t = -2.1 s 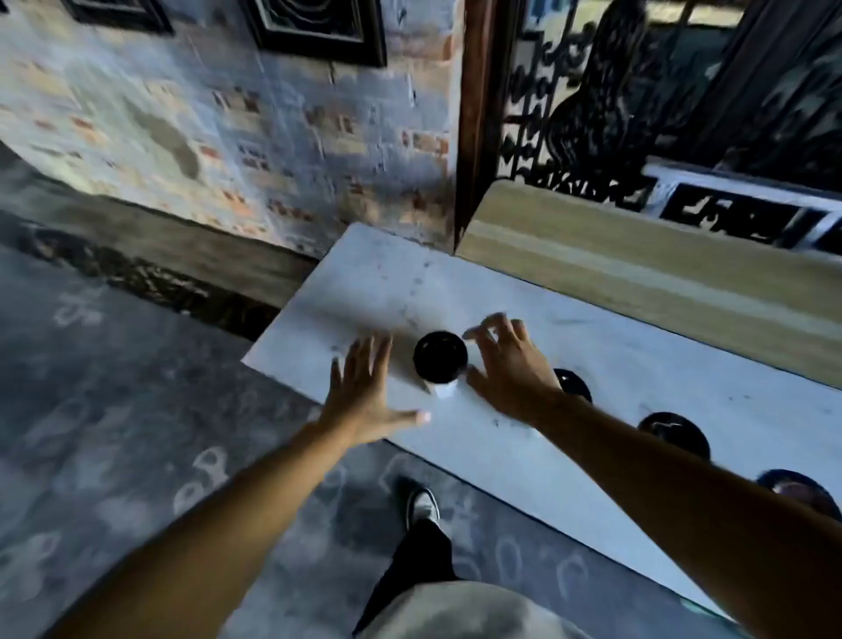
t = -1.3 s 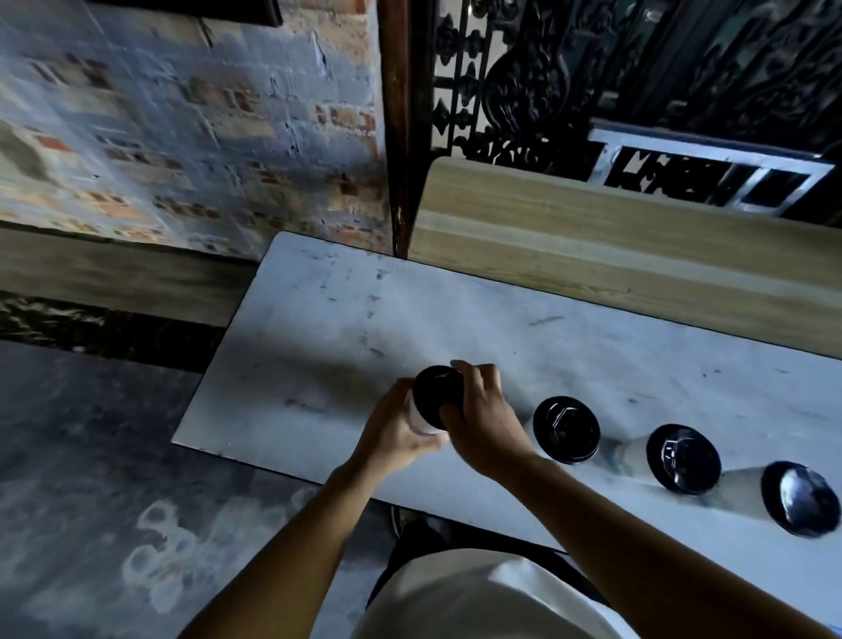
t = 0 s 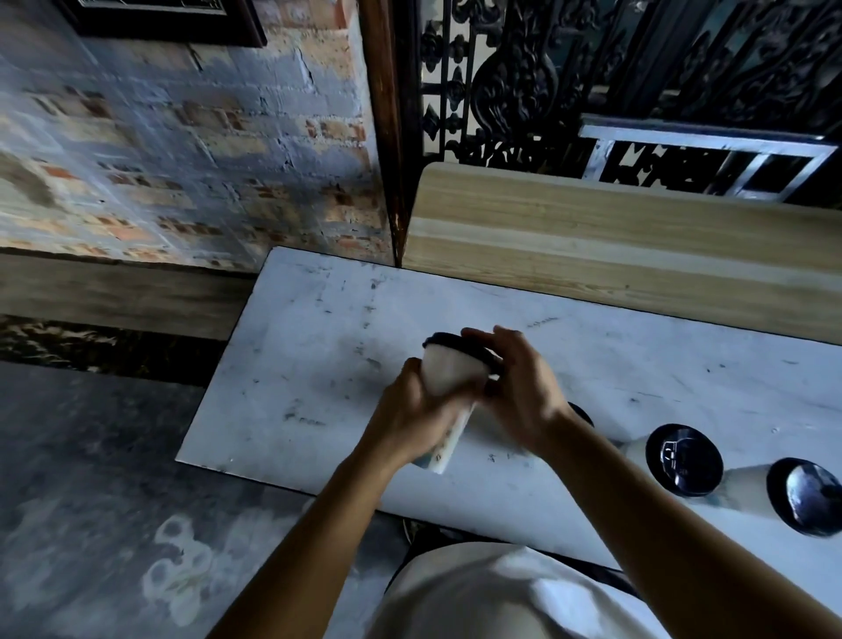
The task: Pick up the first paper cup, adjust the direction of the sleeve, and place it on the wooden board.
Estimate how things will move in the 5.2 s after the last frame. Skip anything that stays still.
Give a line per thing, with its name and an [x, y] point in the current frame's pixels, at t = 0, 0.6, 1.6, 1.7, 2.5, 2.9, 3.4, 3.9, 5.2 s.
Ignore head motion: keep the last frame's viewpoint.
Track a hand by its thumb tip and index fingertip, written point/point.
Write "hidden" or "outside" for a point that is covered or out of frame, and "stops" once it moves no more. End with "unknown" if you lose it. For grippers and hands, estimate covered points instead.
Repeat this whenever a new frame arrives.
white printed paper cup with black lid: [450, 395] [463, 424] [480, 397] [482, 394] [482, 379] [482, 372] [480, 364] [490, 363] [452, 240]
left hand: [473, 374]/[446, 387] [438, 370]/[465, 418] [434, 386]/[444, 371] [434, 377]/[444, 370] [438, 395]/[454, 381] [443, 389]/[451, 384] [442, 386]/[448, 372] [472, 388]/[456, 375] [445, 272]/[428, 250]
right hand: [495, 335]/[464, 333] [486, 399]/[482, 352] [500, 382]/[489, 360] [500, 379]/[481, 372] [495, 395]/[494, 348] [503, 385]/[498, 340] [507, 380]/[509, 336] [518, 379]/[521, 336] [454, 276]/[459, 252]

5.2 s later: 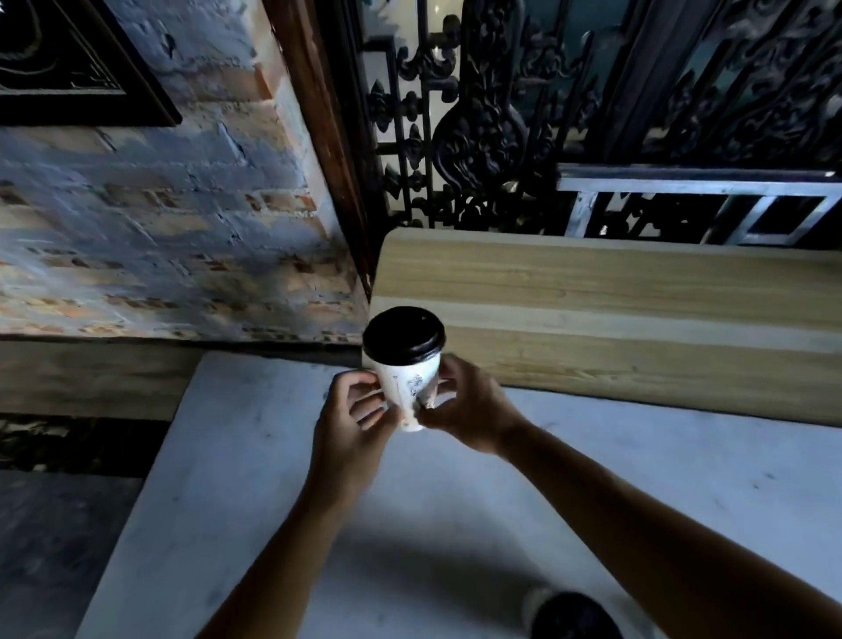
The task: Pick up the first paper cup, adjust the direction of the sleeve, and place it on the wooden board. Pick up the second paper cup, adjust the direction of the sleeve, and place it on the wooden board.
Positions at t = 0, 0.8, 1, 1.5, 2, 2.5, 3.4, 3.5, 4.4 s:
white printed paper cup with black lid: [405, 369] [397, 282] stops
white printed paper cup with black lid: [568, 619] [568, 619] [568, 619] [568, 619] [560, 636] outside outside outside outside
left hand: [401, 407]/[377, 376] [379, 321]/[368, 283] [367, 365]/[365, 332] outside/[478, 556] outside outside outside outside outside
right hand: [415, 406]/[421, 367] [409, 329]/[425, 286] [440, 357]/[458, 311] [555, 600]/[551, 526] outside/[590, 618] outside outside outside outside

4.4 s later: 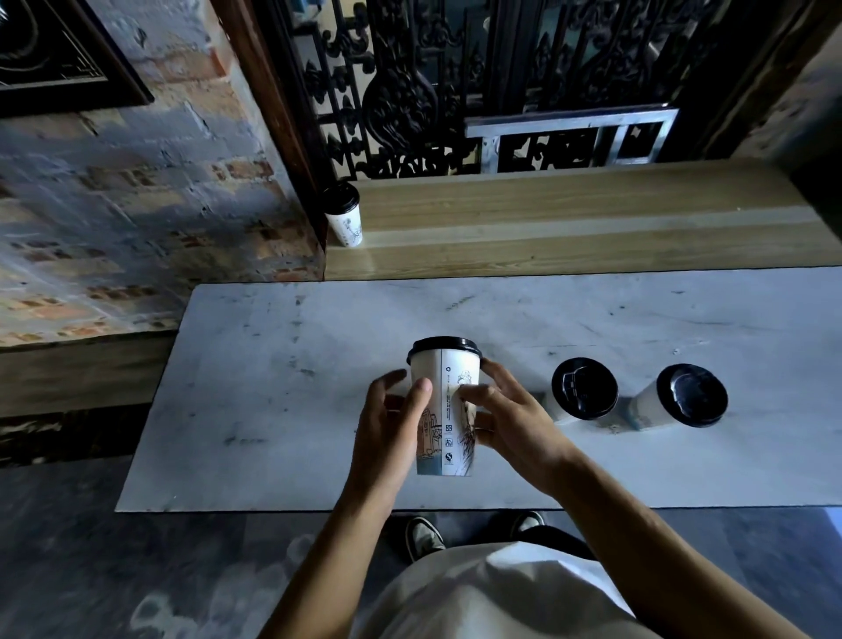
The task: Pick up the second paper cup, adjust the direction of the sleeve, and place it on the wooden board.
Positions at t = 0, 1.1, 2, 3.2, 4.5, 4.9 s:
white printed paper cup with black lid: [445, 406] [460, 380] [455, 361] [454, 357] [475, 327] [456, 256]
left hand: [427, 381]/[418, 373] [428, 386]/[424, 357] [422, 375]/[423, 357] [426, 371]/[422, 357] [454, 361]/[445, 337] [450, 297]/[433, 268]
right hand: [461, 393]/[456, 363] [479, 378]/[480, 344] [479, 381]/[460, 354] [484, 374]/[477, 344] [496, 348]/[477, 327] [468, 297]/[461, 271]

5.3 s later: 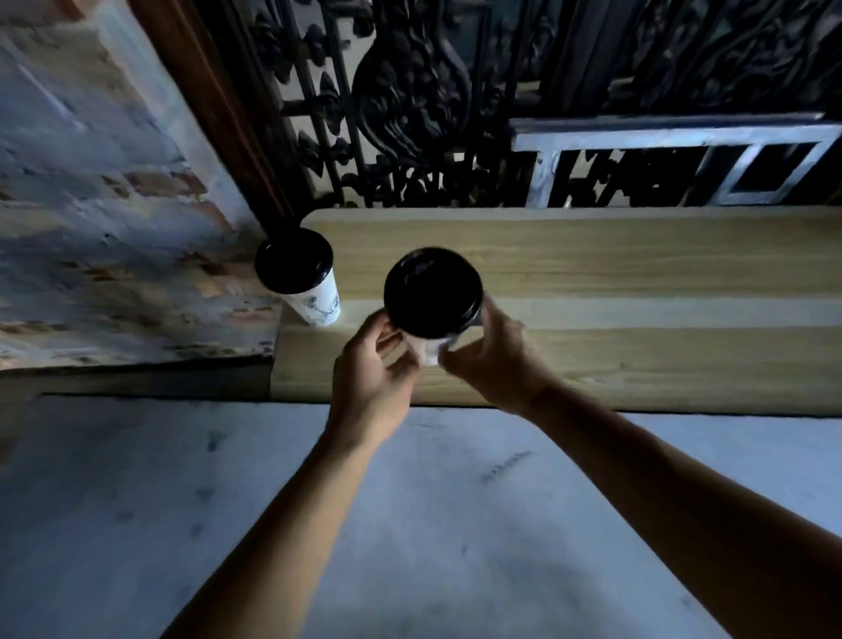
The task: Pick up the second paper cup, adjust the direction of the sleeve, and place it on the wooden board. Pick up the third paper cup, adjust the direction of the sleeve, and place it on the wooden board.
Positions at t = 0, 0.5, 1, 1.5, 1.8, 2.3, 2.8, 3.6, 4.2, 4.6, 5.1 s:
white printed paper cup with black lid: [433, 307] [438, 274] stops
left hand: [412, 362]/[405, 329] [413, 333]/[421, 286] [435, 412]/[421, 362] outside outside outside outside outside unknown
right hand: [445, 350]/[449, 300] [449, 323]/[452, 290] [523, 387]/[537, 326] outside outside outside outside outside outside unknown

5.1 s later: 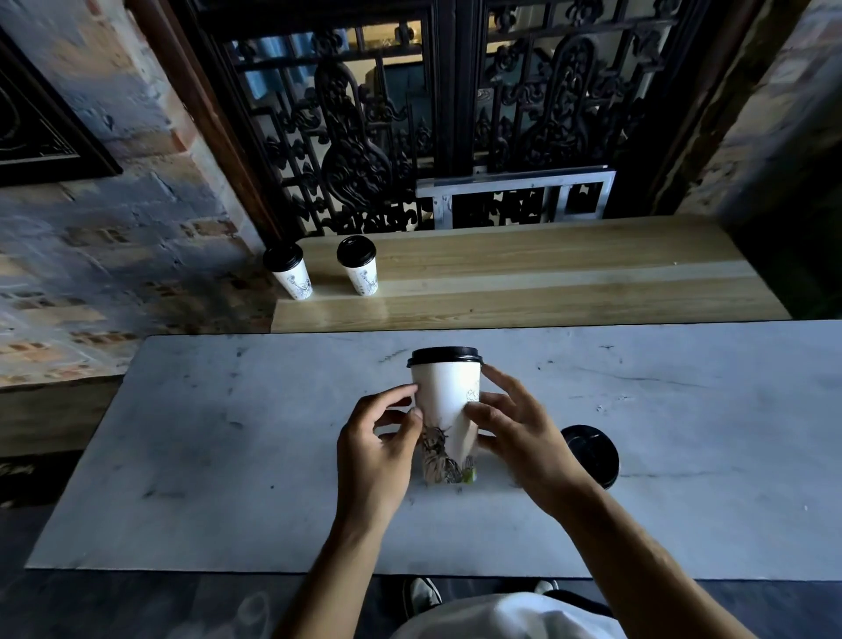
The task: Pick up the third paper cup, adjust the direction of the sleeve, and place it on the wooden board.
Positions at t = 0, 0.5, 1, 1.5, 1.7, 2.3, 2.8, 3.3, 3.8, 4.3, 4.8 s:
white printed paper cup with black lid: [446, 414] [455, 390] [469, 384] [466, 371] [466, 376] [470, 375] [494, 372] [496, 343] [448, 276] [432, 261] [432, 263]
left hand: [412, 411]/[414, 387] [434, 393]/[426, 374] [424, 397]/[435, 368] [446, 376]/[437, 356] [425, 392]/[430, 360] [452, 380]/[453, 362] [461, 394]/[453, 365] [477, 379]/[459, 349] [438, 305]/[427, 287] [428, 296]/[419, 278] [428, 301]/[410, 282]
right hand: [467, 402]/[470, 369] [485, 399]/[474, 364] [478, 388]/[466, 375] [494, 379]/[484, 358] [490, 386]/[474, 360] [492, 401]/[485, 359] [508, 401]/[494, 369] [507, 375]/[501, 340] [454, 300]/[458, 281] [436, 286]/[442, 265] [449, 296]/[462, 272]

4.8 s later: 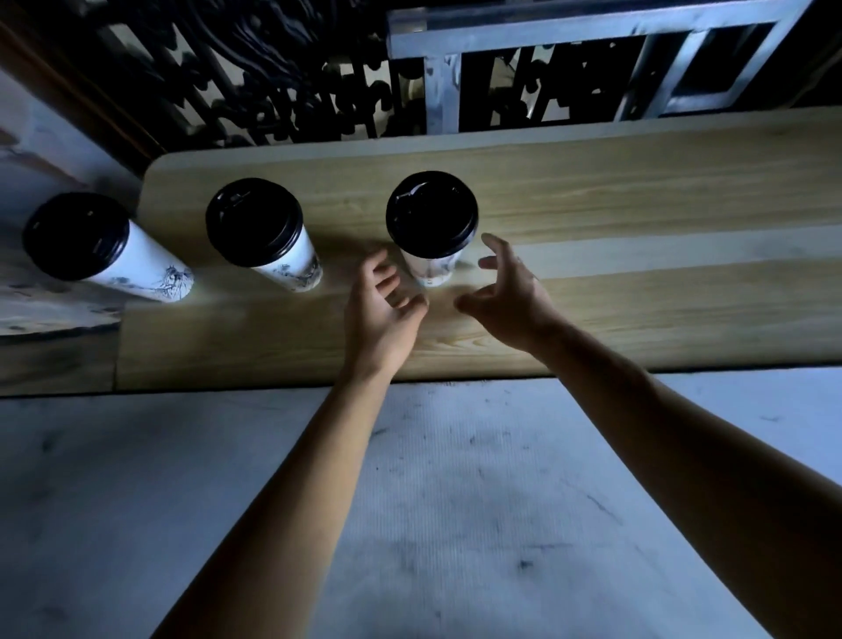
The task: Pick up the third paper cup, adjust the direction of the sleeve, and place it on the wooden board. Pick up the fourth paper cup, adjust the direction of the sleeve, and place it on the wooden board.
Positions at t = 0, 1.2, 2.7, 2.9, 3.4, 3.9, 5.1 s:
left hand: [421, 309]/[383, 265] outside unknown
right hand: [465, 304]/[487, 243] outside outside outside outside outside outside

